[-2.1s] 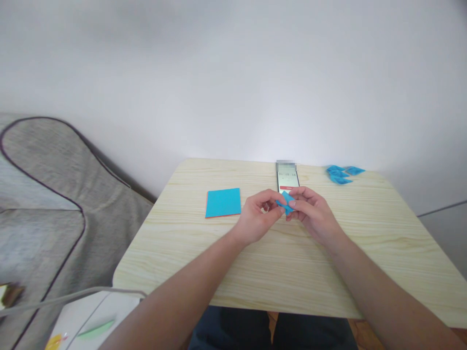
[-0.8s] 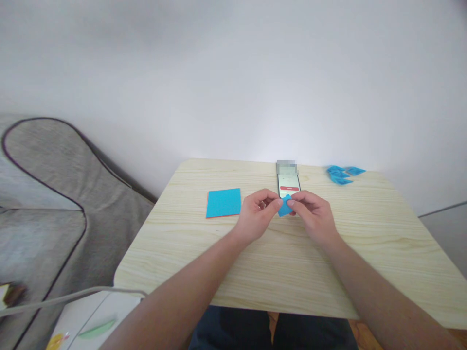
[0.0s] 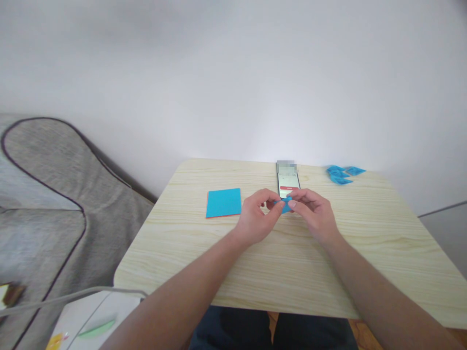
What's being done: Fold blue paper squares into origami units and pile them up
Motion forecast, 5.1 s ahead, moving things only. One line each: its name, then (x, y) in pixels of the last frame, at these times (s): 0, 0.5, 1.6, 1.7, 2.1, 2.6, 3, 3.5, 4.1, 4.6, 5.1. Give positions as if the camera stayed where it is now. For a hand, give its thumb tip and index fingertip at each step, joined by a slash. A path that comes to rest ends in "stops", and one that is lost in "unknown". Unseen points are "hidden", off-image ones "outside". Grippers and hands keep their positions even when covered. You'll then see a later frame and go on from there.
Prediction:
partly folded blue origami paper: (287, 205) (288, 207) (280, 195) (280, 195) (282, 195) (284, 196) (282, 196) (281, 194) (283, 197) stops
left hand: (285, 203)/(281, 206) (286, 205)/(281, 208) (283, 196)/(275, 209) (283, 196)/(276, 209) (282, 197)/(279, 207) (284, 198)/(281, 208) (283, 196)/(278, 209) stops
right hand: (289, 202)/(289, 198) (290, 204)/(290, 205) (286, 208)/(292, 202) (286, 207)/(292, 204) (288, 204)/(291, 206) (290, 203)/(296, 205) (290, 203)/(299, 200) (288, 207)/(290, 205) (289, 207)/(291, 211) (292, 204)/(288, 208) (288, 206)/(286, 210)

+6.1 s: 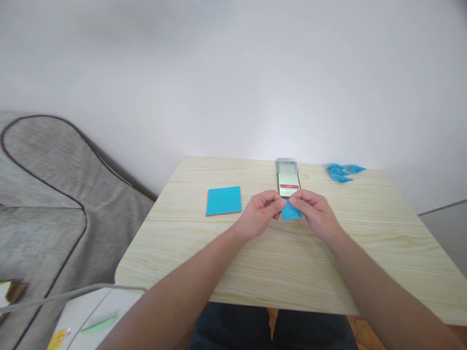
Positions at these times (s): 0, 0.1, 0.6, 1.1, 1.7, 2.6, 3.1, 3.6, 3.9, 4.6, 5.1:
partly folded blue origami paper: (290, 210) (288, 207) (286, 208) (290, 204) (294, 223) stops
left hand: (288, 200)/(283, 211) (288, 200)/(284, 209) (287, 202)/(281, 210) (287, 205)/(285, 200) (289, 228)/(292, 230) (284, 226)/(282, 225) (282, 222)/(281, 224) (286, 218)/(284, 219) (288, 218)/(283, 221) (286, 218)/(282, 221) (285, 217)/(289, 218)
right hand: (289, 199)/(291, 208) (290, 198)/(293, 206) (288, 202)/(292, 212) (293, 199)/(296, 209) (301, 222)/(301, 223) (300, 225)/(296, 226) (295, 219)/(296, 224) (294, 218)/(296, 224) (295, 217)/(295, 224) (292, 215)/(298, 223) (297, 219)/(297, 219)

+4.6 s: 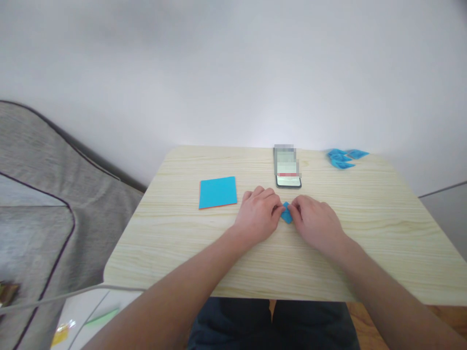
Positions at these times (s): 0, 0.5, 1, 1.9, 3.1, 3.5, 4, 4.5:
left hand: (284, 208)/(279, 212) (283, 207)/(287, 208) (283, 207)/(285, 206) (268, 203)/(273, 201) (278, 217)/(279, 220) (278, 211)/(273, 214) (276, 209)/(273, 211) (274, 210)/(271, 211)
right hand: (290, 205)/(296, 213) (296, 209)/(296, 209) (294, 212)/(295, 213) (290, 211)/(290, 211) (294, 217)/(288, 217) (291, 210)/(290, 214) (291, 206)/(291, 213) (287, 207)/(292, 212)

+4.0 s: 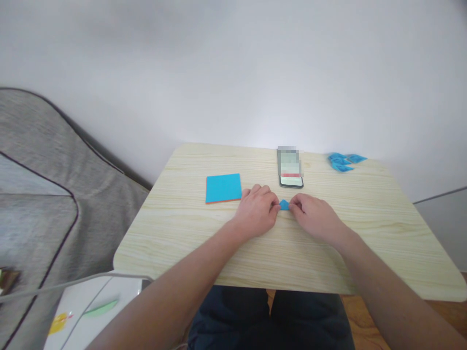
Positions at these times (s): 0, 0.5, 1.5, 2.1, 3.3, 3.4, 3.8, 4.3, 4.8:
partly folded blue origami paper: (284, 205) (283, 206) (285, 206) (285, 207) (272, 182) (275, 183) (280, 188) stops
left hand: (279, 206)/(276, 208) (277, 207)/(275, 208) (279, 206)/(285, 204) (280, 210)/(284, 204) (268, 184)/(276, 177) (270, 185)/(278, 179) (277, 186)/(277, 183) (275, 187)/(272, 188) (274, 193)/(275, 191)
right hand: (293, 204)/(293, 210) (290, 204)/(294, 210) (295, 207)/(292, 208) (288, 211)/(288, 207) (278, 181)/(275, 180) (280, 183)/(277, 181) (279, 188)/(281, 186) (282, 187)/(280, 186) (280, 192)/(283, 193)

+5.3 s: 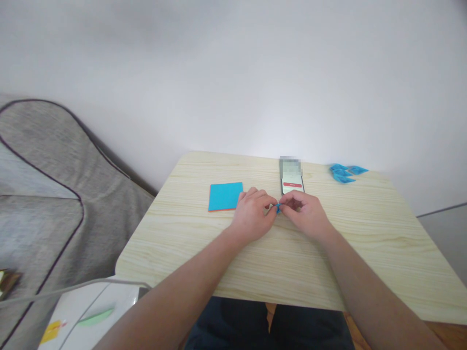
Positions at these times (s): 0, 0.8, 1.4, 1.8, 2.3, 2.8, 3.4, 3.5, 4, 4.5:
left hand: (275, 207)/(277, 208) (273, 209)/(276, 212) (274, 208)/(278, 211) (272, 206)/(277, 209) (273, 200)/(276, 203) (276, 198)/(279, 197) (280, 203)/(285, 201) (280, 202)/(285, 201) (276, 204)/(278, 202) (273, 202)/(275, 205)
right hand: (281, 207)/(280, 205) (280, 210)/(279, 208) (282, 211)/(282, 208) (282, 209)/(283, 206) (283, 205)/(287, 204) (285, 201)/(290, 198) (283, 202)/(289, 200) (283, 202)/(289, 199) (286, 202)/(283, 196) (281, 204)/(281, 203)

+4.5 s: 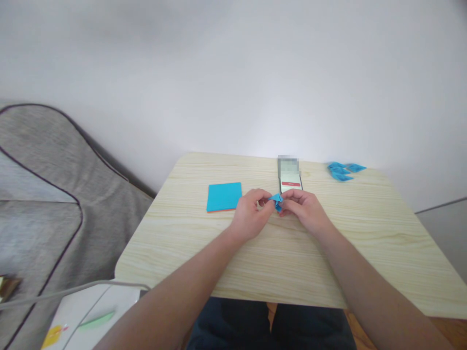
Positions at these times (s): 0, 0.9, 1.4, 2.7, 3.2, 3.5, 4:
right hand: (279, 203)/(279, 202) (280, 201)/(278, 201) (278, 202)/(280, 204) (279, 202)/(285, 208) (281, 203)/(286, 210) stops

